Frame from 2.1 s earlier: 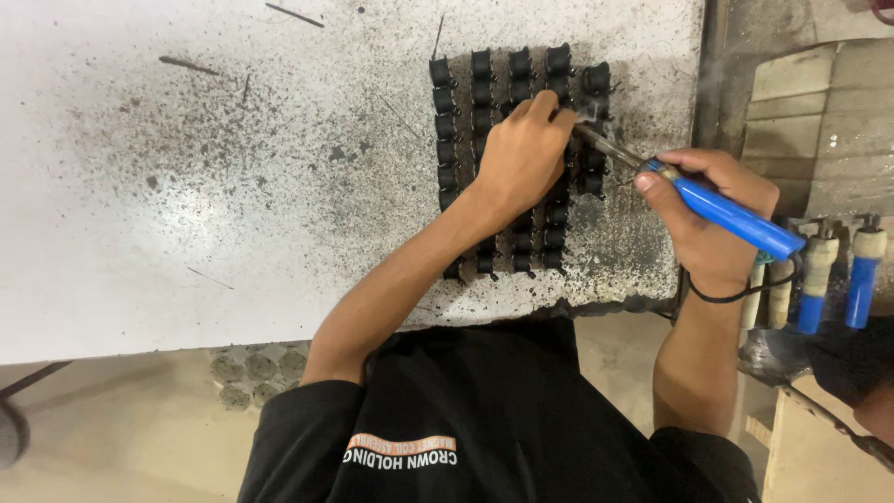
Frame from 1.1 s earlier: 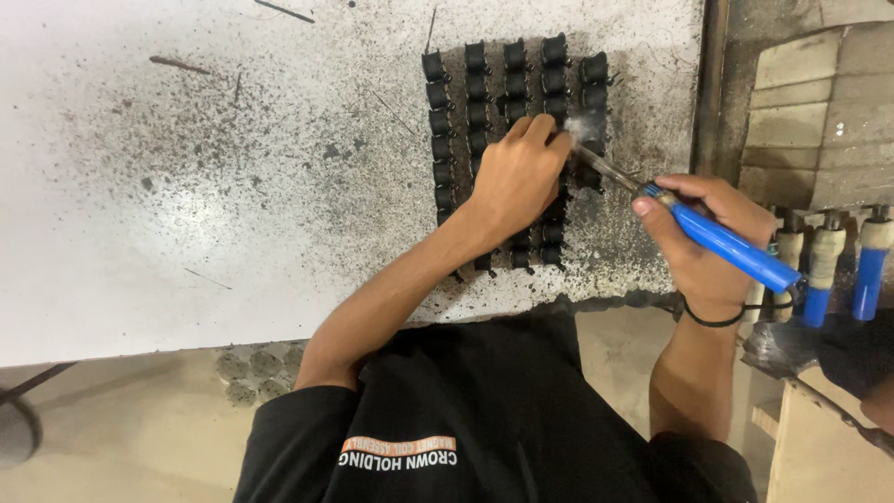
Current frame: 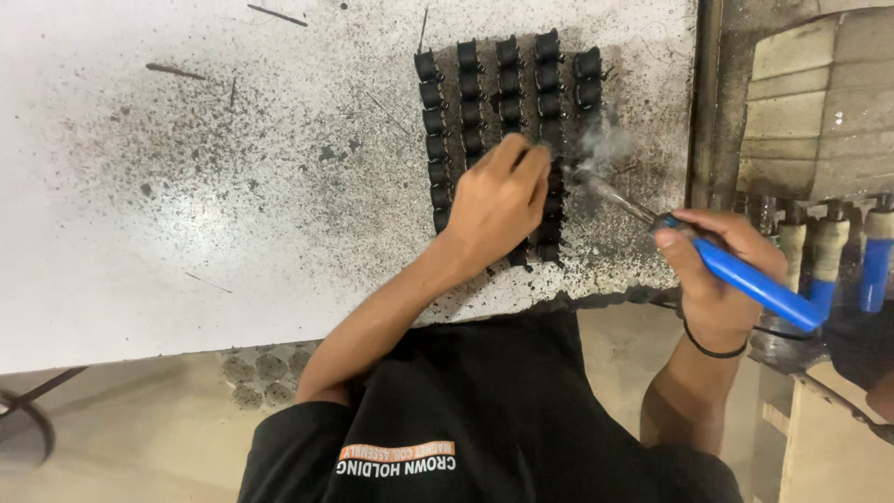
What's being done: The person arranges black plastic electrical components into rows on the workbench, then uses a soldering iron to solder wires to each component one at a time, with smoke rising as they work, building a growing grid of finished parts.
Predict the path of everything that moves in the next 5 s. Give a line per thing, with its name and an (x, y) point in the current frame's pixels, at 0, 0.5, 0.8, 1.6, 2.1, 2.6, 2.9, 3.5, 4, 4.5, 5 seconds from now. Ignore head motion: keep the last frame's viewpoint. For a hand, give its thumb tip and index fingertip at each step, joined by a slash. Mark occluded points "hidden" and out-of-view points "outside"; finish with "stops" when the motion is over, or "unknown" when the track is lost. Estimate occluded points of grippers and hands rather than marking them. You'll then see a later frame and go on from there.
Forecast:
blue-handled soldering iron: (698, 249) (682, 279) (679, 276) (674, 305) (660, 308) (669, 331) (667, 328) (664, 348) (654, 358) (679, 349) (658, 365)
thin solder wire: (560, 183) (560, 197) (558, 202) (553, 216) (551, 228) (549, 240) hidden hidden hidden (538, 256) (529, 263)
left hand: (540, 173)/(545, 160) (534, 208)/(548, 197) (536, 210)/(549, 200) (532, 229)/(545, 213) (546, 230)/(554, 220) (520, 258)/(542, 236) (529, 260)/(544, 245) (515, 268)/(538, 244) (532, 275)/(544, 265) (508, 268)/(527, 254) (517, 278)/(521, 257)
right hand: (658, 231)/(679, 218) (654, 269)/(671, 257) (643, 258)/(663, 246) (647, 294)/(662, 282) (619, 290)/(646, 272) (641, 319)/(655, 307) (632, 312)/(650, 296) (642, 332)/(653, 320) (621, 336)/(641, 321) (651, 333)/(659, 324) (633, 347)/(648, 339)

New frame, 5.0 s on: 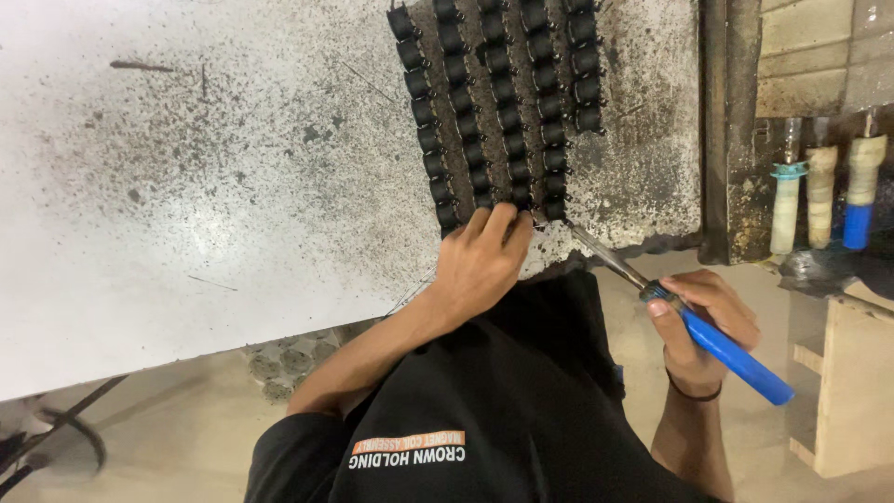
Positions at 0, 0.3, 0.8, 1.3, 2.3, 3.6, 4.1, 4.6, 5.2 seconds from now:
blue-handled soldering iron: (682, 314) (678, 314) (678, 311) (679, 313) (657, 315) (644, 314) (676, 306) (655, 308) (652, 314)
left hand: (524, 241)/(526, 218) (520, 237)/(533, 212) (539, 237)/(553, 218) (538, 235)/(551, 213) (504, 253)/(523, 232) (512, 244)/(523, 233) (502, 230)/(508, 219) (509, 251)/(522, 235) (521, 242)/(533, 224)
right hand: (653, 298)/(669, 288) (648, 295)/(663, 283) (645, 288)/(661, 279) (644, 289)/(662, 277) (631, 299)/(642, 287) (598, 296)/(624, 273) (632, 289)/(651, 271) (622, 296)/(640, 278) (613, 297)/(633, 282)

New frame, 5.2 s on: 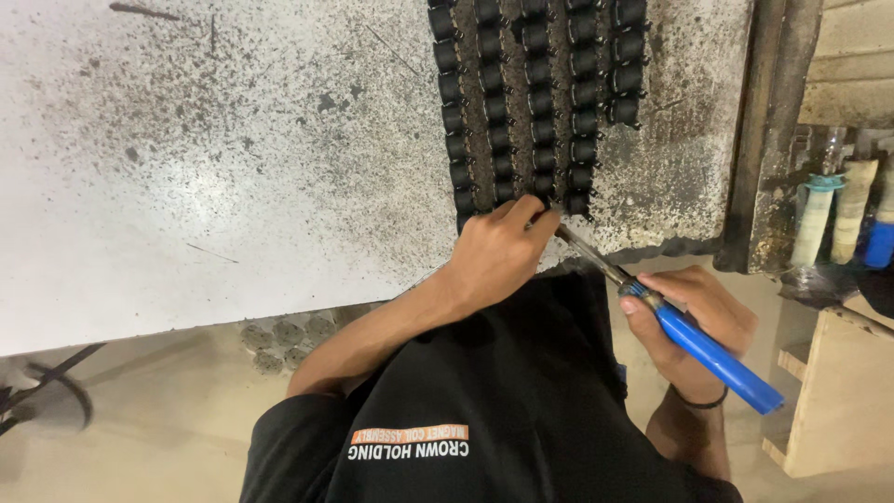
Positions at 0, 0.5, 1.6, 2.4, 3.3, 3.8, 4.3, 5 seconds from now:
blue-handled soldering iron: (668, 317) (680, 310) (706, 282) (663, 275) (687, 264) (686, 264) (685, 263) (710, 256)
left hand: (537, 233)/(552, 215) (531, 229)/(543, 200) (504, 216)/(525, 191) (537, 210)/(551, 178) (520, 187)/(538, 163) (529, 173)/(533, 165) (545, 171)/(552, 160) (459, 157)/(492, 138)
right hand: (630, 297)/(651, 283) (654, 296)/(667, 284) (662, 259)/(681, 248) (618, 251)/(645, 233) (651, 248)/(674, 238) (645, 246)/(665, 230) (644, 242)/(663, 230) (692, 245)/(702, 232)

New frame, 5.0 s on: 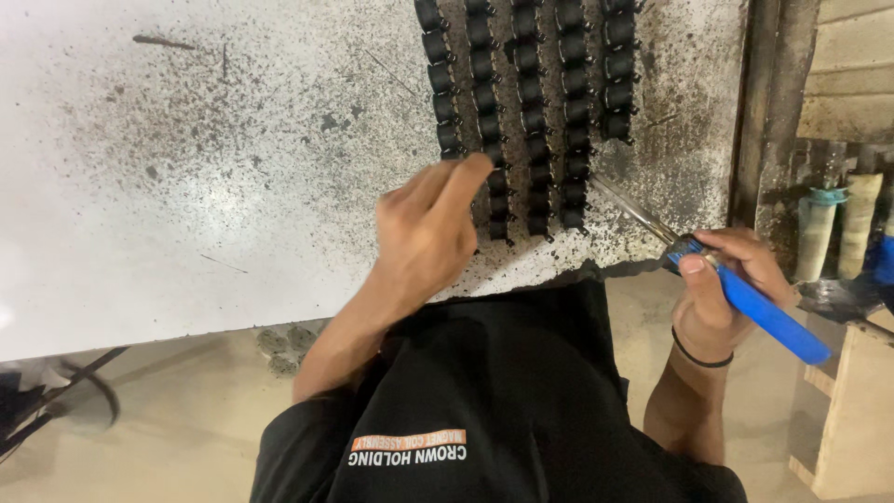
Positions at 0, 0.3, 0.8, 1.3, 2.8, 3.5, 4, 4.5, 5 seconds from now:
blue-handled soldering iron: (711, 270) (736, 258) (703, 253) (695, 252) (699, 218) (705, 192) (690, 187) (705, 174) (702, 147)
thin solder wire: hidden hidden hidden (552, 163) (552, 137) (553, 121) (554, 110) (544, 103) (554, 73)
left hand: (455, 174)/(487, 155) (425, 128)/(466, 100) (532, 191)/(545, 168) (530, 174)/(540, 157) (527, 159)/(543, 133) (509, 124)/(530, 89) (525, 134)/(538, 112) (513, 132)/(529, 96) (517, 92)/(534, 73)
right hand: (692, 259)/(704, 245) (735, 255)/(748, 229) (679, 244)/(696, 228) (655, 240)/(682, 219) (657, 204)/(682, 189) (683, 174)/(702, 159) (644, 168)/(673, 153) (656, 152)/(682, 137) (667, 137)/(687, 123)

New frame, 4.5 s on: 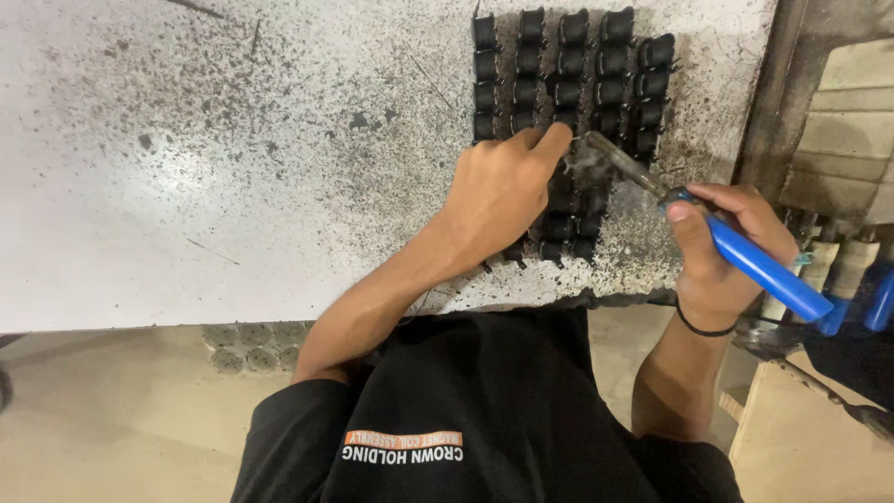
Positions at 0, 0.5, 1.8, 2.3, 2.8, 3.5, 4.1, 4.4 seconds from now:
blue-handled soldering iron: (708, 226) (704, 201) (718, 158) (717, 146) (721, 124) (723, 116) (724, 125) (686, 109)
thin solder wire: (574, 138) (578, 109) (586, 74) hidden hidden hidden hidden (540, 22)
left hand: (538, 160)/(563, 130) (540, 120)/(559, 106) (545, 89)/(564, 77) (559, 94)/(572, 74) unknown
right hand: (669, 200)/(691, 190) (677, 187)/(691, 177) (691, 144)/(706, 135) (681, 133)/(703, 120) (696, 110)/(713, 97) (688, 101)/(706, 87) (707, 99)/(720, 85) (658, 92)/(671, 77)

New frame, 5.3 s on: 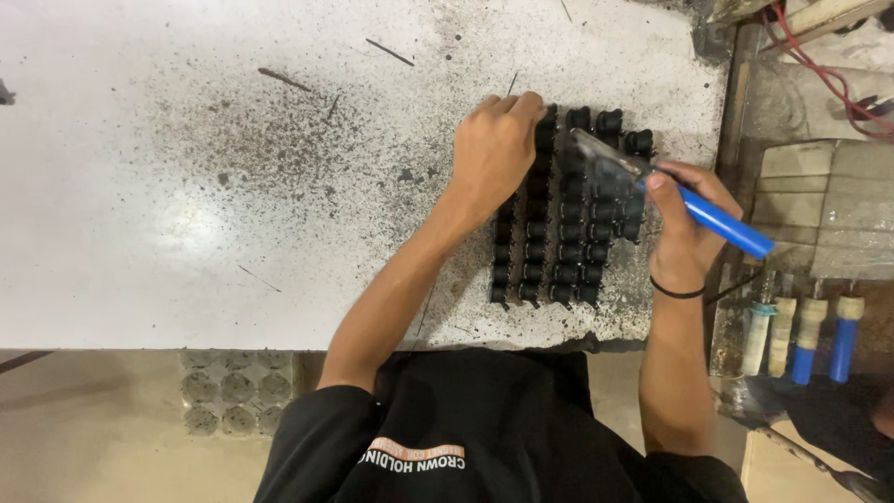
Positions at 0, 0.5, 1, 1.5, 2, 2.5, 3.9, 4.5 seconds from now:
blue-handled soldering iron: (676, 193) (655, 207) (648, 207) (659, 219) (645, 238) (647, 234) (633, 258) (648, 290)
thin solder wire: (548, 137) (548, 146) (546, 153) (545, 161) (543, 169) hidden hidden (538, 207)
left hand: (531, 120)/(535, 114) (527, 150)/(537, 144) (530, 160)/(540, 150) (521, 151)/(527, 142) (520, 180)/(533, 168) (524, 183)/(537, 172) (527, 203)/(537, 192) (513, 212)/(529, 202)
right hand: (648, 177)/(658, 167) (632, 195)/(642, 183) (610, 191)/(630, 175) (635, 200)/(647, 189) (620, 224)/(635, 211) (615, 221)/(634, 205) (599, 245)/(621, 226) (619, 277)/(635, 263)

